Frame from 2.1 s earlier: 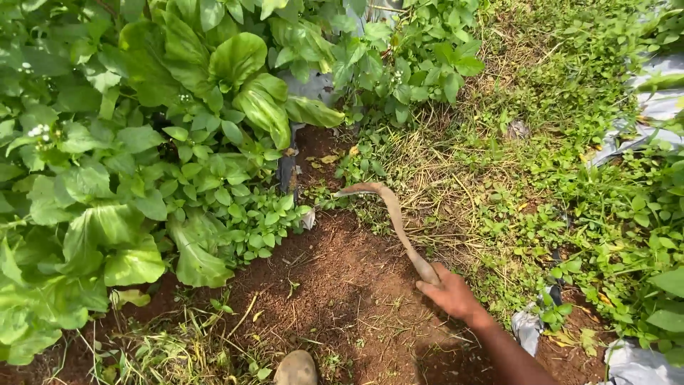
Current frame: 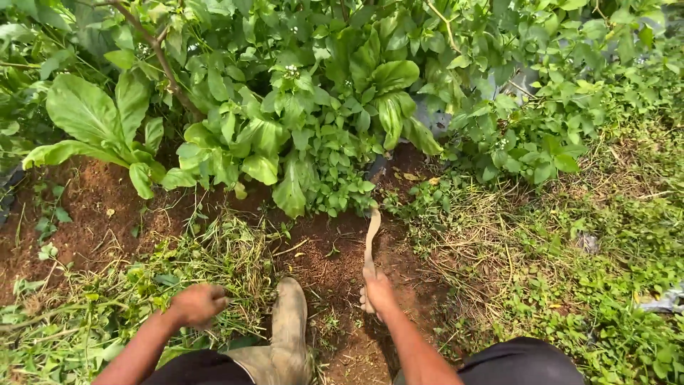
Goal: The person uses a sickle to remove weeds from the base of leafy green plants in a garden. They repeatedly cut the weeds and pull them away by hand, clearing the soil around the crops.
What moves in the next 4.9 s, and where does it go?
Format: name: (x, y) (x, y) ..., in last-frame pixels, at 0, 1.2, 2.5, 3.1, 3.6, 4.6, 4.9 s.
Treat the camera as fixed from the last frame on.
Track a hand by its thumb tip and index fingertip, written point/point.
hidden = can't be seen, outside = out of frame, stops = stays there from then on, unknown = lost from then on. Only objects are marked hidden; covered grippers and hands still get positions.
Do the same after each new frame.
curved sickle with wooden handle: (370, 244) (391, 223) (411, 223) (348, 243) (360, 224) (379, 218) (344, 235)
bunch of small grassy weeds: hidden (335, 182) (335, 182) (308, 192) (303, 190) (311, 200) (307, 214)
strip of black plastic mulch: (375, 169) (375, 169) (409, 158) (400, 150) stops
left hand: (232, 293)/(222, 303) (328, 203)/(352, 199) (333, 199)/(342, 193) (308, 207)/(308, 207) (310, 218)/(307, 220) (285, 224)/(290, 211) (284, 231)/(288, 224)
right hand: (366, 267)/(363, 272) (387, 261)/(393, 245) (385, 245)/(386, 245) (354, 280)/(356, 275) (357, 259)/(362, 259) (362, 257)/(364, 253) (351, 266)/(350, 262)

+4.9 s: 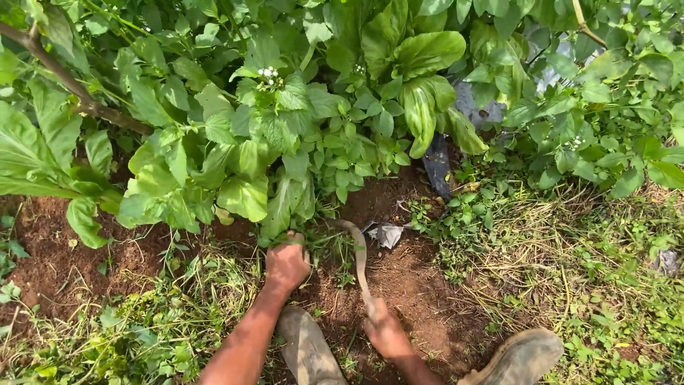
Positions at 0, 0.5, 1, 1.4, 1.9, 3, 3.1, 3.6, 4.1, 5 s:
curved sickle with wooden handle: (361, 269) (368, 280) (373, 271) (370, 279) (370, 306) (412, 242) (428, 236) (432, 238) (392, 235) (339, 267)
bunch of small grassy weeds: (312, 244) (313, 274) (321, 278) (323, 280) (322, 290) (293, 267) (304, 274) stops
left hand: (286, 263)/(290, 254) (309, 278)/(302, 265) (314, 286)/(307, 275) (313, 288)/(306, 292) (310, 294)/(303, 274) (260, 263)/(275, 244) (298, 272)/(291, 243) (292, 265)/(295, 235) (293, 269)/(298, 238) (273, 274)/(294, 248)
right hand: (371, 313)/(369, 307) (382, 327)/(381, 316) (390, 320)/(387, 318) (389, 332)/(388, 323) (399, 347)/(393, 323) (396, 291)/(397, 283) (397, 272)/(400, 267) (386, 270)/(386, 269) (379, 270)/(374, 271) (345, 306)/(346, 303)

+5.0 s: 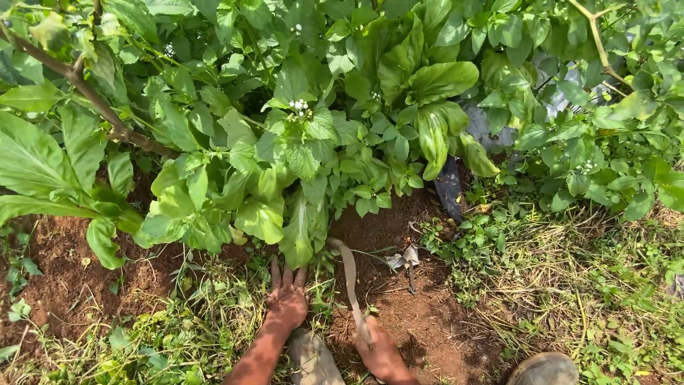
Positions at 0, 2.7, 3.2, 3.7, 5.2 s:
curved sickle with wooden handle: (351, 287) (351, 232) (353, 231) (357, 289) (321, 258)
left hand: (285, 294)/(306, 267) (286, 285)/(304, 261) (284, 292)/(305, 265) (285, 294)/(303, 263) (286, 332)/(308, 293)
right hand: (357, 327)/(358, 324) (352, 268)/(365, 266) (357, 275)/(355, 272) (354, 330)/(363, 315) (318, 281)/(325, 274)

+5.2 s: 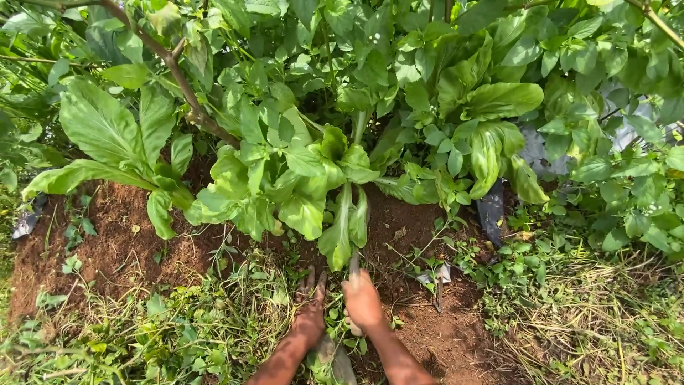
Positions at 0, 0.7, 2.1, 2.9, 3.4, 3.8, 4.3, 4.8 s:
curved sickle with wooden handle: (354, 260) (358, 265) (445, 320) (469, 341) (466, 343) (480, 350) (482, 349) (461, 319)
leafy weed stalk: hidden (276, 186) (271, 198) (413, 317) (390, 267) (448, 356) (421, 336) (341, 354)
left hand: (308, 326)/(334, 292) (306, 306)/(325, 272) (336, 235)/(316, 230) (330, 280)/(371, 274) (332, 281)/(351, 276) (380, 320)/(388, 297) (351, 321)/(354, 325) (264, 311)/(266, 305)
right hand: (349, 281)/(355, 276) (361, 292)/(363, 283) outside/(411, 363) outside outside/(438, 381) outside outside (428, 373)/(429, 371)

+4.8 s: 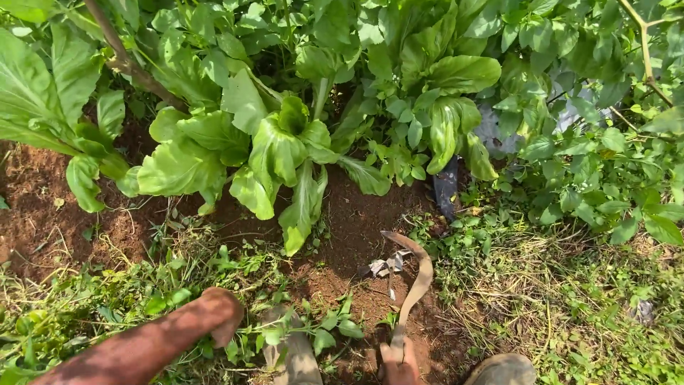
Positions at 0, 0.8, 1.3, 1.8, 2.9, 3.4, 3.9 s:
curved sickle with wooden handle: (416, 291) (377, 243) (383, 234) (338, 255) (345, 249) (309, 293) (372, 284)
leafy weed stalk: (299, 329) (286, 306) stops
left hand: (217, 290)/(219, 283) (311, 189)/(294, 161) (283, 148)/(271, 156) (266, 174)/(277, 153) (249, 202)/(259, 207) (265, 171)/(275, 180) (291, 167)/(294, 160)
right hand: (384, 342)/(384, 340) (354, 292)/(353, 287) (346, 283)/(348, 279) (331, 296)/(337, 281) (342, 312)/(345, 298) (333, 335)/(324, 316) (350, 341)/(350, 329)

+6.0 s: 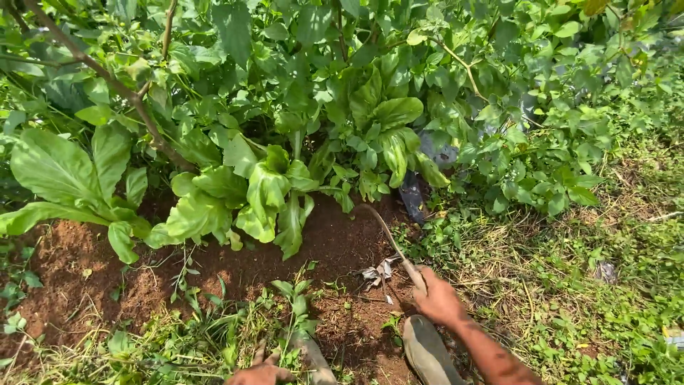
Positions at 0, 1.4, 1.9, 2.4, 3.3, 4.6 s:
curved sickle with wooden handle: (394, 244) (420, 208) (377, 220) (374, 219) (372, 216) (366, 196)
left hand: outside/(300, 379) (311, 196)/(296, 167) (307, 198)/(291, 170) (307, 200)/(291, 172) (309, 200)/(291, 173) (314, 206)/(296, 180)
right hand: (416, 287)/(415, 271) (407, 245)/(407, 240) (379, 261)/(381, 258) (375, 258)/(379, 255) (371, 254)/(373, 252) (353, 220)/(358, 223)

